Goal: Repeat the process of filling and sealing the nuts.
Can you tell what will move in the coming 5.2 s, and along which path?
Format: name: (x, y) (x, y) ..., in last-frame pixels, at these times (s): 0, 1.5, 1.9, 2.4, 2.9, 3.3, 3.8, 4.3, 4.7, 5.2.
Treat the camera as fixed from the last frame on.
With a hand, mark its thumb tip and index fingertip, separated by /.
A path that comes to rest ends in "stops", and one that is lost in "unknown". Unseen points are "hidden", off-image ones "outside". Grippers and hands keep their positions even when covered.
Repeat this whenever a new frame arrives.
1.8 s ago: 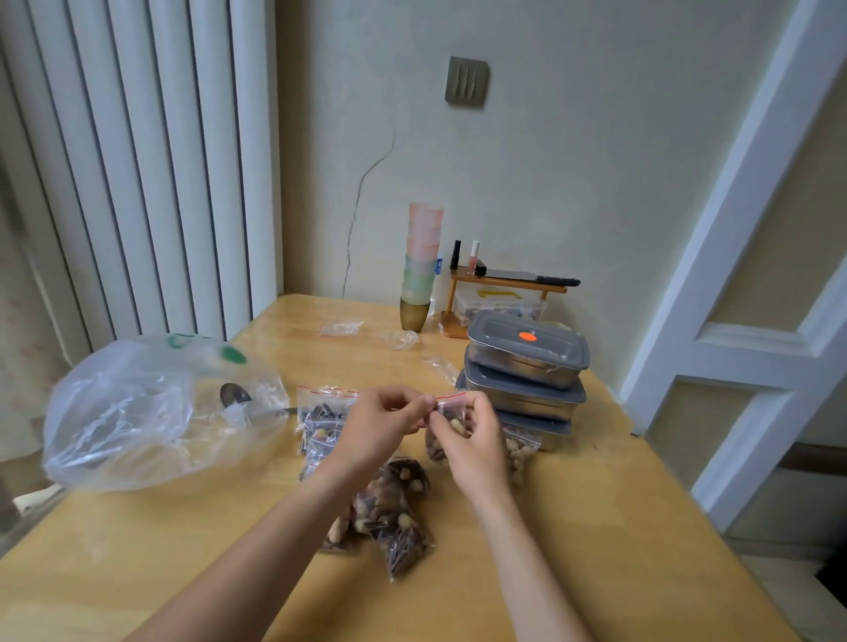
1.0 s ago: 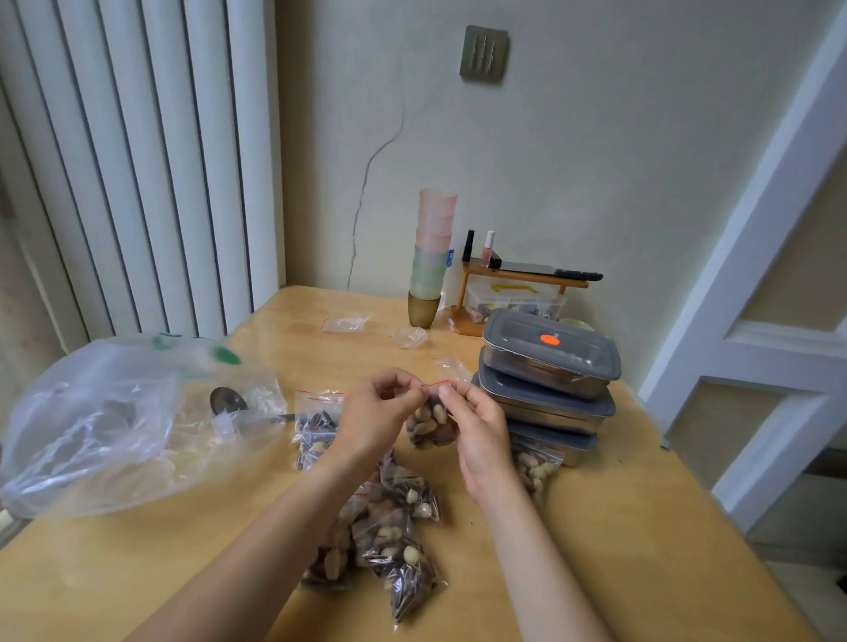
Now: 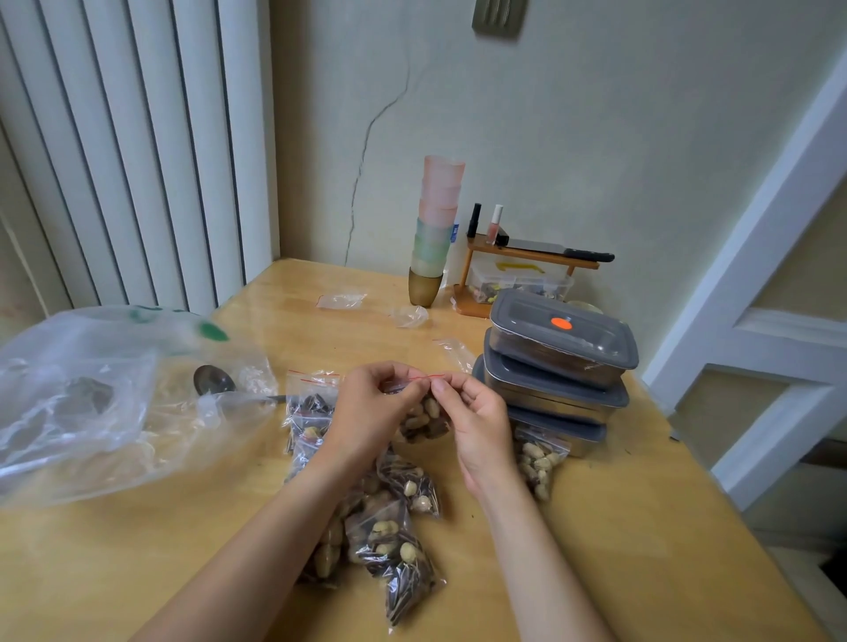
small zip bag of mixed nuts: (423, 414) (427, 417) (433, 424) (444, 409) (430, 417) (426, 422) (426, 429) stops
right hand: (433, 383)/(428, 382) (438, 379)/(436, 386) (439, 378)/(429, 389) (460, 377)/(458, 384) (435, 387)/(439, 392) (437, 392)/(438, 396) (435, 398)/(435, 404) (439, 395)/(437, 400) stops

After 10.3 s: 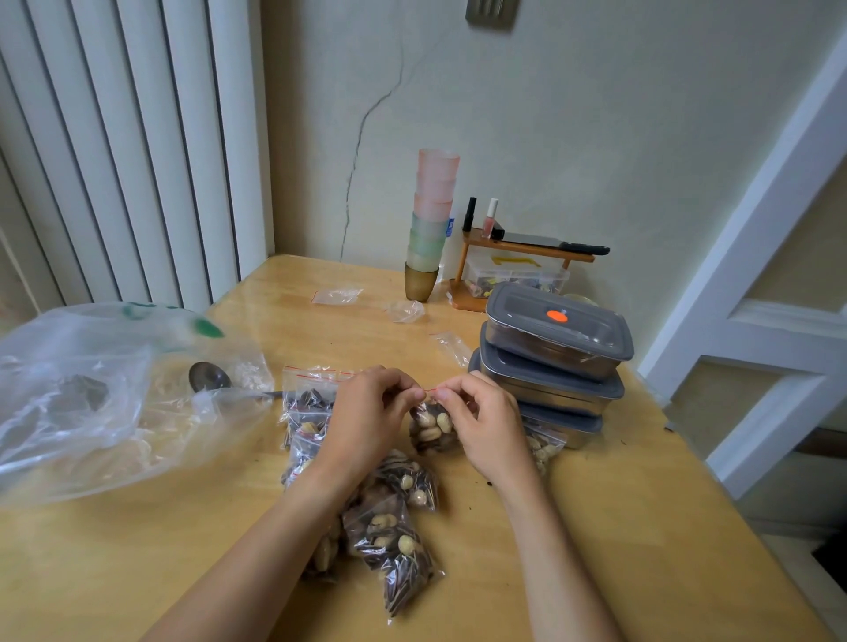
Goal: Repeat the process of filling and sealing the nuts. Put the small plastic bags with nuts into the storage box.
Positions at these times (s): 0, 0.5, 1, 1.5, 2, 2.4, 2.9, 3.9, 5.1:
small zip bag of mixed nuts: (431, 424) (438, 427) (431, 431) (401, 438) (408, 441) (402, 450) stops
small zip bag of pale nuts: (544, 449) (544, 449) (544, 449) (544, 449) (537, 449) (478, 428) (431, 396) (440, 415) (429, 457)
left hand: (422, 390)/(417, 397) (431, 390)/(426, 398) (425, 399)/(420, 406) (401, 398)/(400, 391) (391, 413)/(406, 400) (432, 391)/(426, 394) (419, 373)/(423, 382) (436, 388)/(430, 396) (396, 414)/(427, 417)
right hand: (441, 389)/(435, 397) (446, 386)/(439, 396) (438, 391)/(436, 403) (422, 410)/(424, 395) (515, 428)/(574, 437) (467, 423)/(493, 399) (408, 404)/(439, 355) (447, 383)/(443, 390) (425, 436)/(427, 438)

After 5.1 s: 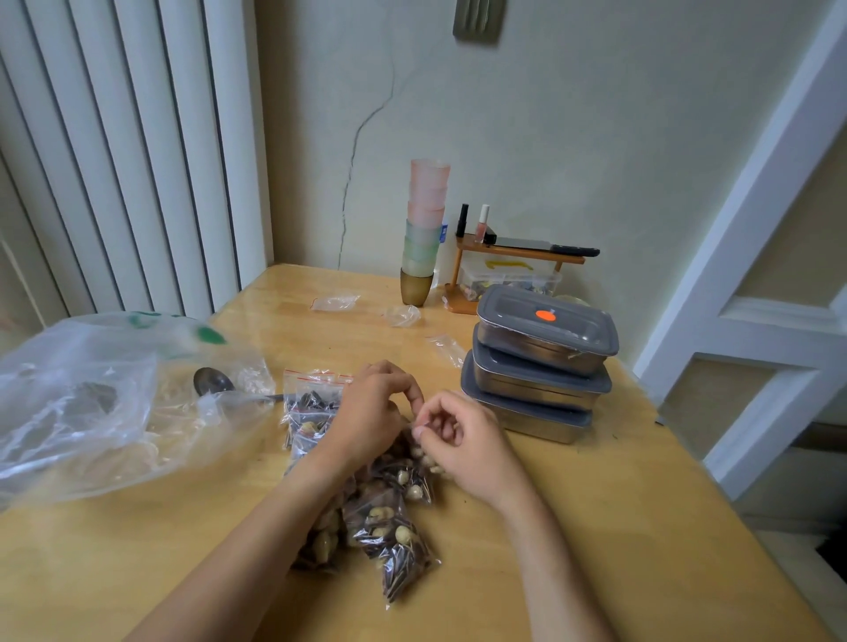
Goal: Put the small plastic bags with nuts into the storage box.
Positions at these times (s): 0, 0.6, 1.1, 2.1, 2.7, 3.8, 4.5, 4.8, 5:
stainless steel storage box: (540, 348) (540, 348) (538, 350) (569, 547) (566, 556) (579, 559) (559, 513) stops
gray box lid with orange valve: (545, 316) (545, 316) (556, 322) (561, 476) (551, 489) (565, 479) (531, 356) stops
left hand: (392, 412)/(422, 414) (456, 347)/(468, 334) (495, 341)/(490, 324) (511, 475)/(493, 457) (568, 597)/(540, 430) (563, 583)/(573, 409) (546, 395)/(516, 337) (536, 368)/(507, 318) (466, 328)/(458, 316)
right hand: (420, 432)/(422, 433) (543, 336)/(538, 345) (541, 342)/(540, 339) (593, 449)/(616, 450) (590, 442)/(619, 447) (610, 426)/(633, 434) (578, 369)/(589, 358) (569, 365)/(584, 353) (473, 373)/(482, 386)

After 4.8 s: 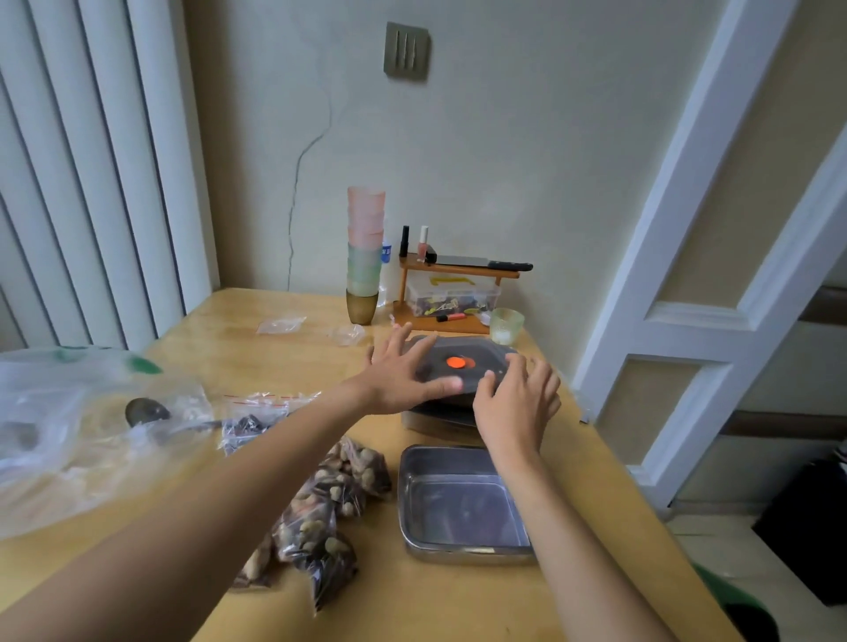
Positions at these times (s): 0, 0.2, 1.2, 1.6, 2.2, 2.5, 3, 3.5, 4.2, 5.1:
small zip bag of mixed nuts: (329, 483) (329, 483) (329, 483) (329, 483) (329, 483) (329, 483) (329, 483) (336, 484) (436, 496) (469, 513)
small zip bag of pale nuts: (369, 470) (369, 470) (444, 508) (433, 497) stops
small zip bag of dark seeds and nuts: (344, 496) (344, 496) (344, 496) (344, 496) (344, 496) (352, 511) (394, 474) (475, 500) (506, 538) (506, 538)
left hand: (459, 380)/(437, 334) (392, 347)/(389, 335) (364, 490)/(356, 477) (365, 500)/(368, 479) (344, 451)/(337, 445) (342, 451)/(306, 453) (386, 408)/(380, 419) (363, 488)/(363, 447) (424, 416)/(421, 441) (453, 496)/(466, 484)
right hand: (492, 375)/(506, 363) (398, 389)/(407, 400) (432, 466)/(424, 473) (440, 447)/(444, 460) (365, 474)/(378, 484) (329, 505)/(361, 497) (390, 432)/(409, 439) (481, 466)/(502, 469) (453, 435)/(441, 449) (490, 489)/(490, 472)

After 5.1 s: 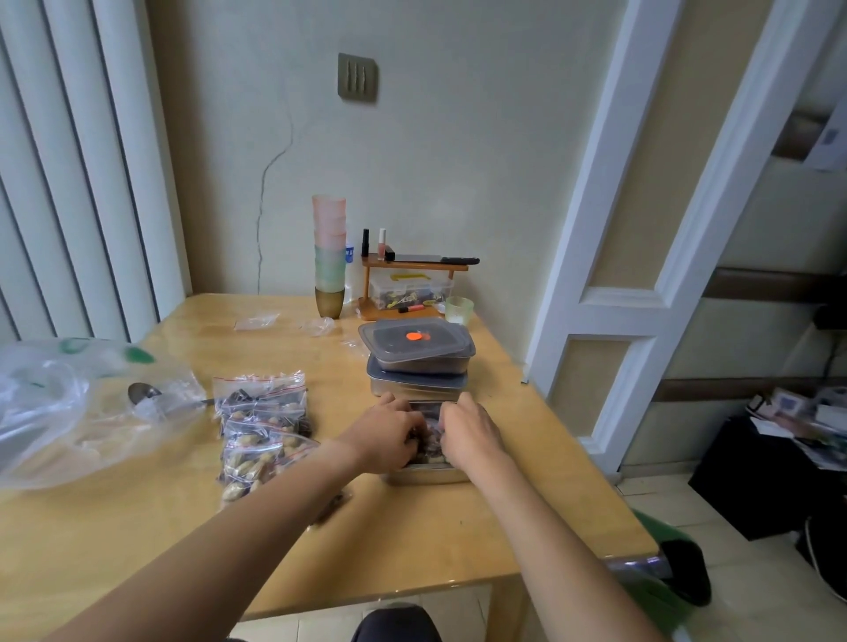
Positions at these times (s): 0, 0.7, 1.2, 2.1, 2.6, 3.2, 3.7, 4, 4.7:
stainless steel storage box: (434, 458) (434, 458) (434, 458) (434, 458) (434, 458) (434, 458) (429, 462) (433, 464) (371, 416)
gray box lid with orange valve: (417, 338) (417, 336) (435, 390) (435, 432) (436, 433) (435, 435) (435, 434) (435, 436) (387, 386)
left hand: (416, 435)/(426, 428) (385, 349)/(390, 361) (389, 402)/(390, 415) (395, 398)/(393, 406) (398, 397)/(391, 403) (411, 399)/(400, 407) (410, 393)/(378, 417) (403, 400)/(392, 388) (338, 350)/(331, 373)
right hand: (446, 430)/(445, 419) (474, 366)/(469, 366) (478, 376)/(469, 382) (470, 401)/(483, 403) (470, 399)/(482, 398) (447, 397)/(481, 395) (448, 398)/(488, 412) (446, 400)/(488, 411) (420, 359)/(447, 356)

